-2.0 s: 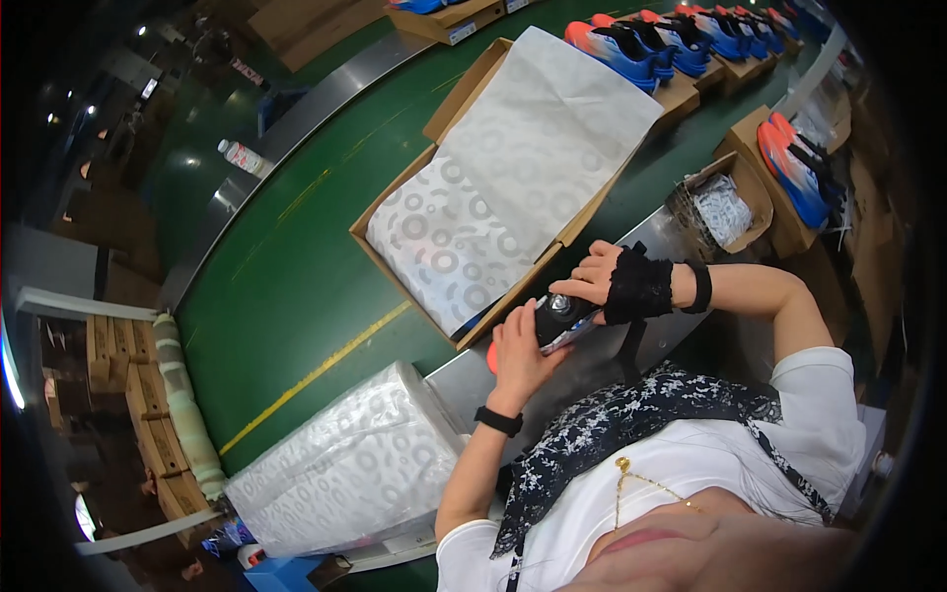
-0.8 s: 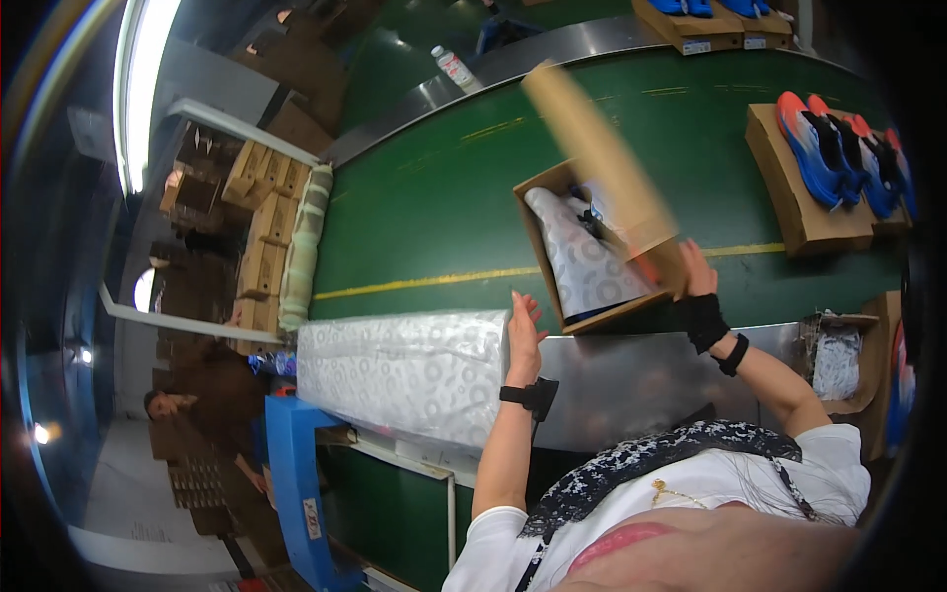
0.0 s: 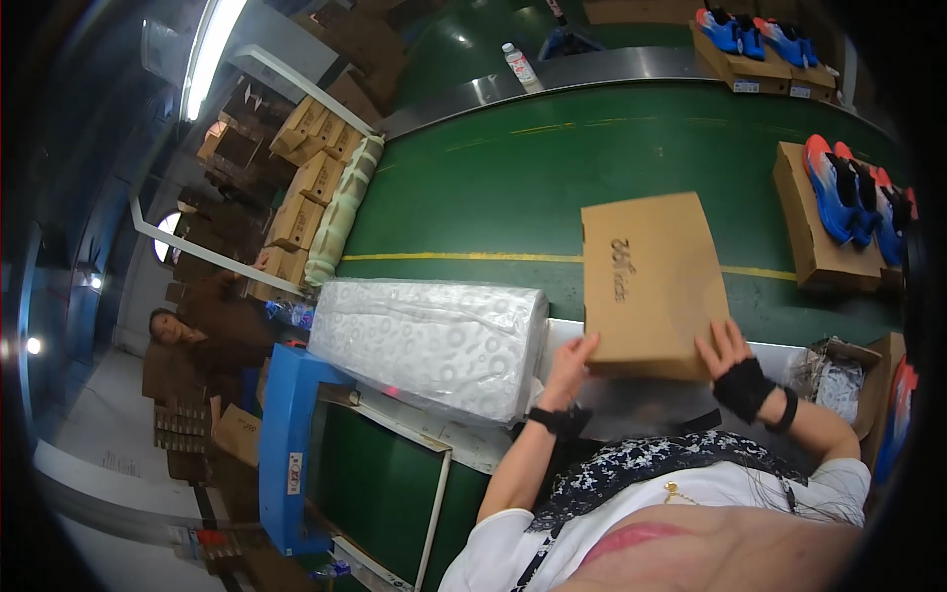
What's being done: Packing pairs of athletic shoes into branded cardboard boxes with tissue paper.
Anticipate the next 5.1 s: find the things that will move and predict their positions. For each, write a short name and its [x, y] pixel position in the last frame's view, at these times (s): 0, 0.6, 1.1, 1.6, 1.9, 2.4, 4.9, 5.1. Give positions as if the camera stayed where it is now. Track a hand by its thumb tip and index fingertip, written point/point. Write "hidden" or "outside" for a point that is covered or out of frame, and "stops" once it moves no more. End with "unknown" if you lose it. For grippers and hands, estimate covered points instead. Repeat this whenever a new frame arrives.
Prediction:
brown 361° kids shoebox: [651, 284] [657, 353] [651, 354] [642, 340] [574, 341] [371, 447] hidden hidden
brown 361° kids shoebox: [818, 234] [818, 234] [818, 234] [818, 234] [818, 234] [818, 234] [723, 263] [706, 254]
blue and orange sneaker: [829, 189] [829, 189] [829, 189] [829, 189] [829, 189] [829, 189] [718, 215] [712, 211]
blue and orange sneaker: [857, 192] [857, 192] [857, 192] [857, 192] [857, 192] hidden [764, 220] [756, 219]
left hand: [593, 335]/[598, 336] [596, 425]/[598, 415] [595, 415]/[594, 387] [583, 384]/[588, 356] [530, 413]/[515, 368] [378, 506]/[387, 485] [603, 417]/[578, 387] [596, 399]/[579, 384]
right hand: [715, 359]/[700, 336] [639, 268]/[648, 251] [631, 271]/[651, 268] [635, 256]/[652, 245] [559, 267]/[560, 238] [521, 403]/[496, 377] [705, 320]/[703, 331] [707, 293]/[708, 290]

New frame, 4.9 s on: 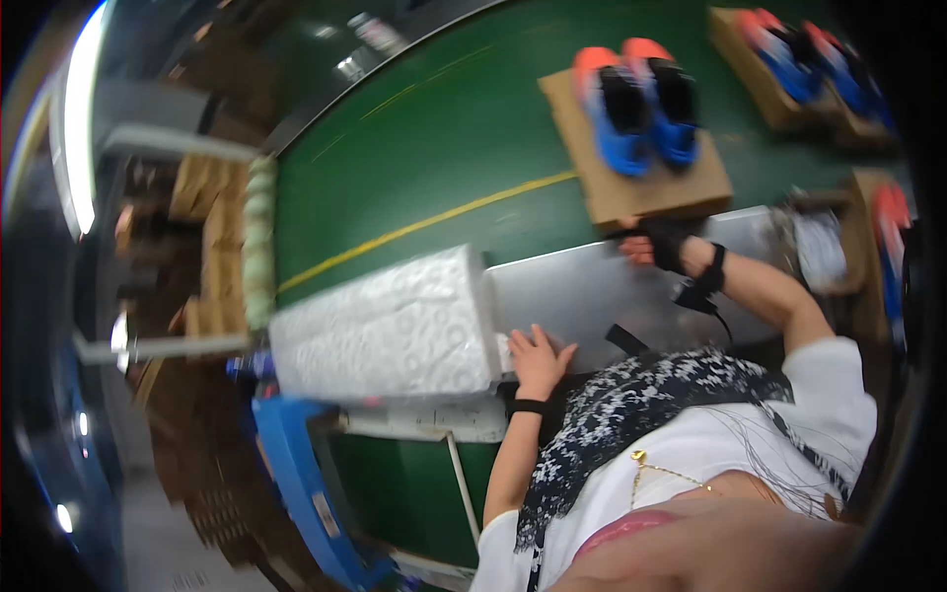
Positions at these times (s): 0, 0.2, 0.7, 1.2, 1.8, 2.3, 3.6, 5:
brown 361° kids shoebox: [636, 155] [611, 155] [611, 155] [611, 155] [592, 140] [598, 132] [603, 152] [630, 205]
blue and orange sneaker: [611, 111] [598, 112] [599, 116] [631, 348] [629, 327] stops
blue and orange sneaker: [664, 101] [650, 104] [643, 87] [608, 300] [598, 285] stops
left hand: [570, 348]/[534, 327] [554, 335]/[533, 325] [566, 325]/[547, 313] [579, 255]/[550, 238] [581, 230]/[561, 215] [572, 217]/[543, 199] [538, 233]/[522, 219] [447, 331]/[418, 339]
right hand: [636, 221]/[638, 231] [620, 198]/[622, 194] [636, 115]/[640, 104] [657, 308]/[658, 299] [638, 219]/[613, 180] [685, 189]/[694, 157] [776, 168]/[775, 151] [585, 226]/[600, 227]

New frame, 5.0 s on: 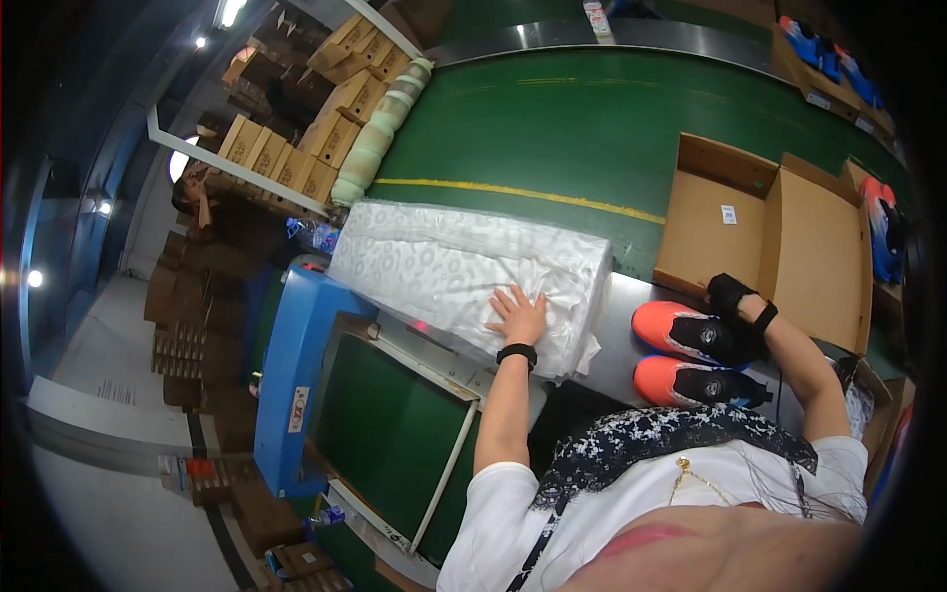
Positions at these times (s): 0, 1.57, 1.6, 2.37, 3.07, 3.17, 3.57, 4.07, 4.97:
blue and orange sneaker: [698, 385] [698, 385] [698, 385] [698, 385] [698, 385] [698, 385] [698, 385] [681, 349] [682, 197]
blue and orange sneaker: [692, 333] [692, 333] [692, 333] [692, 333] [711, 219] [694, 226] hidden hidden hidden
patterned white tissue sheet: [481, 274] [703, 196] [709, 198] [716, 240] [727, 231] [752, 231] [718, 239] stops
left hand: [542, 297]/[510, 287] [705, 248]/[689, 214] [695, 249]/[681, 219] [618, 233]/[616, 236] [596, 232]/[593, 232] [637, 244]/[636, 231] [697, 249]/[694, 236] [692, 289]/[683, 280] [664, 196]/[672, 209]
right hand: [702, 289]/[710, 299] [848, 306]/[839, 293] [858, 319]/[850, 307] [770, 403]/[774, 397] [732, 246]/[735, 245] [722, 238]/[722, 222] [744, 301]/[745, 266] [711, 383]/[718, 351] [725, 365]/[734, 340]

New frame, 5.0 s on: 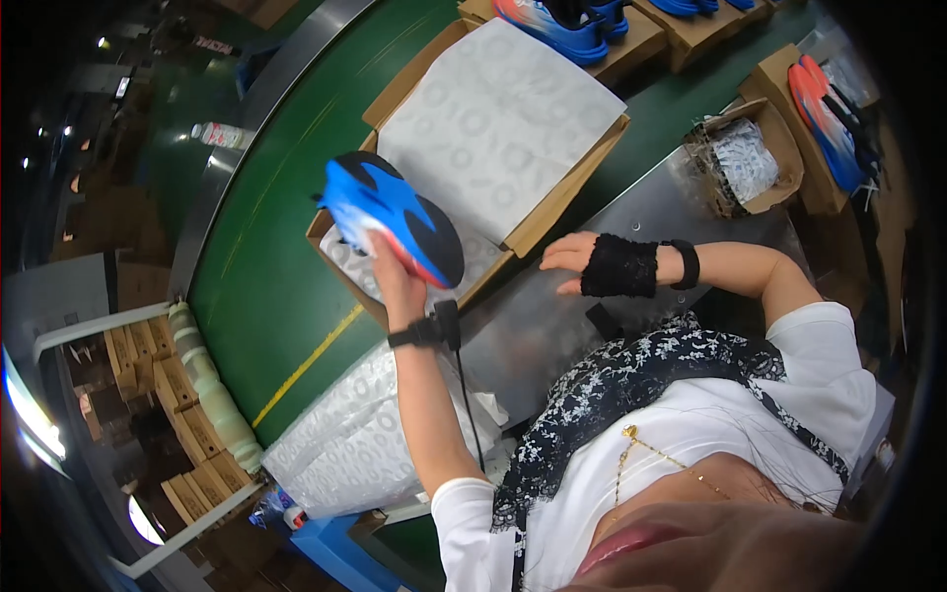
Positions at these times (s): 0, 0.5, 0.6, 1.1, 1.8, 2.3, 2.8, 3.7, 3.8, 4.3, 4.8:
brown 361° kids shoebox: [451, 207] [419, 202] [401, 226] [407, 236] [527, 305] [470, 380] [423, 548] [409, 586] [409, 586] hidden hidden
brown 361° kids shoebox: [607, 47] [607, 47] [607, 47] [607, 47] [607, 47] [607, 47] [532, 38] [508, 172] stops
blue and orange sneaker: [550, 27] [550, 27] [550, 27] [550, 27] [550, 27] [550, 27] [550, 27] [550, 27] [550, 27] [484, 158] [478, 162]
blue and orange sneaker: [595, 15] [595, 15] [595, 15] [595, 15] [595, 15] [595, 15] [595, 15] [595, 15] [595, 15] [516, 113] [507, 113]
left hand: [380, 236]/[400, 227] [353, 282]/[369, 262] [345, 315]/[370, 292] [382, 308]/[397, 282] [546, 365]/[468, 337] [510, 423]/[446, 408] [450, 538]/[461, 512] [505, 335]/[492, 329] [518, 335]/[505, 329] [520, 353]/[509, 346] outside/[403, 589]
right hand: [562, 289]/[547, 264] [517, 204]/[500, 158] [518, 218]/[485, 190] [496, 253]/[462, 248] [444, 193]/[435, 177] [454, 218]/[417, 183] [587, 55]/[586, 71] [567, 150]/[560, 143] [543, 122]/[545, 107] [521, 149]/[525, 123] [521, 155]/[520, 129]

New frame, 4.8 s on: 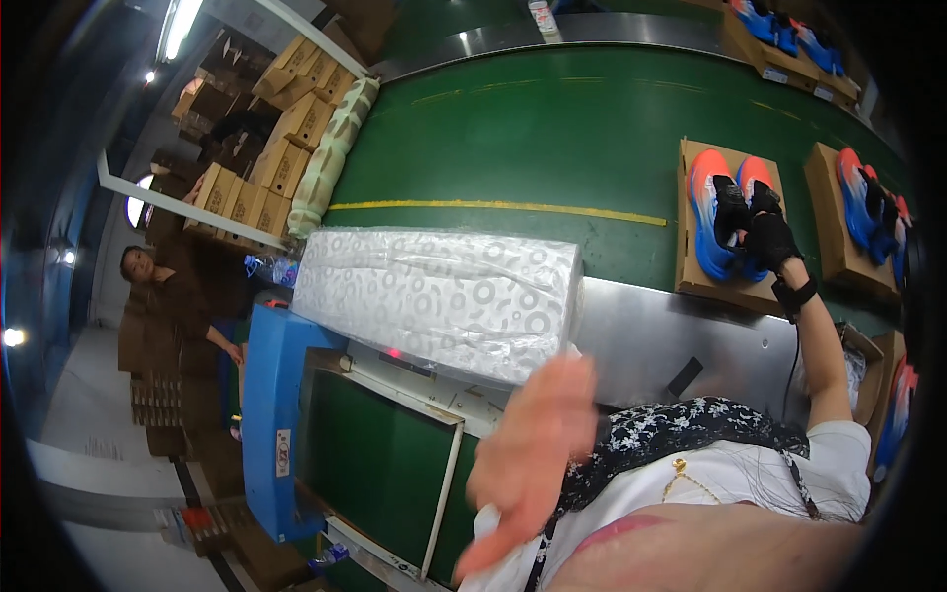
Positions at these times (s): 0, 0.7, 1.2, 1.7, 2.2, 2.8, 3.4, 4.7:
brown 361° kids shoebox: [728, 234] [728, 234] [728, 234] [728, 234] [728, 234] [706, 190] [729, 201] [771, 226]
blue and orange sneaker: [713, 215] [706, 212] [706, 212] [657, 374] [666, 387] stops
blue and orange sneaker: [758, 207] [755, 198] [756, 194] [685, 318] [672, 340] stops
left hand: [551, 450]/[584, 347] [655, 443]/[654, 380] outside/[559, 537] [623, 368]/[613, 364] [632, 343]/[622, 331] [679, 254]/[666, 224] [672, 257]/[662, 227] [698, 265]/[691, 252]
right hand: [741, 238]/[751, 225] [724, 247]/[730, 230] [726, 258]/[730, 240] [714, 381]/[700, 348] [725, 337]/[723, 318] [736, 290]/[754, 253] [742, 298]/[765, 263] [876, 344]/[872, 333]

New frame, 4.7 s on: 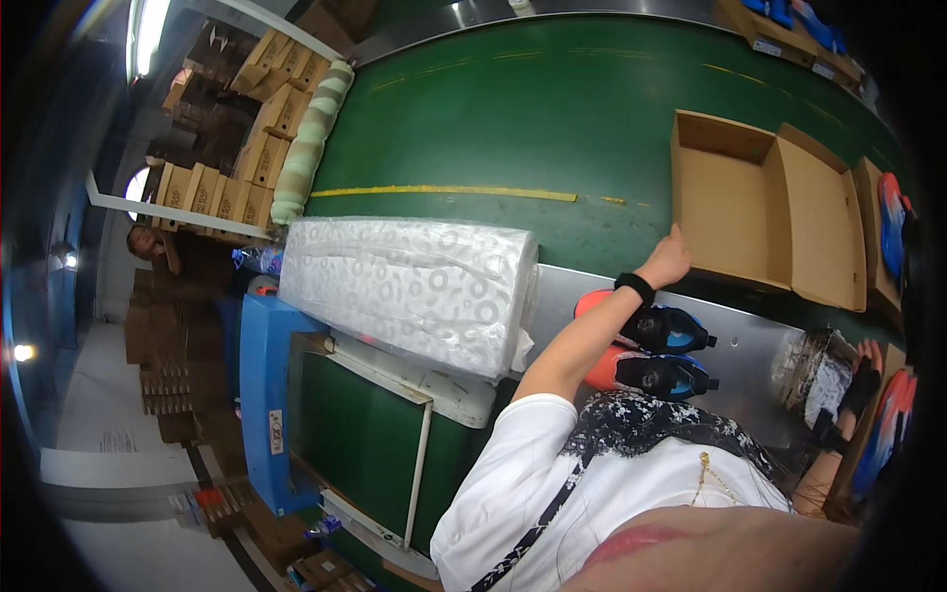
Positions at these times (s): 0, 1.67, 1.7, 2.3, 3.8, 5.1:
brown 361° kids shoebox: [755, 210] [666, 211] stops
patterned white tissue sheet: hidden [425, 302] [436, 311] [585, 244] [647, 199] [680, 198]
left hand: [679, 245]/[671, 232] [378, 339]/[392, 344] [385, 342]/[399, 346] [640, 256]/[640, 256] [527, 232]/[505, 232] [635, 230]/[617, 209]
right hand: [862, 334]/[858, 324] [689, 279]/[683, 269] [686, 276]/[680, 267] [660, 328]/[643, 272] [812, 277]/[817, 262] [615, 291]/[615, 275]

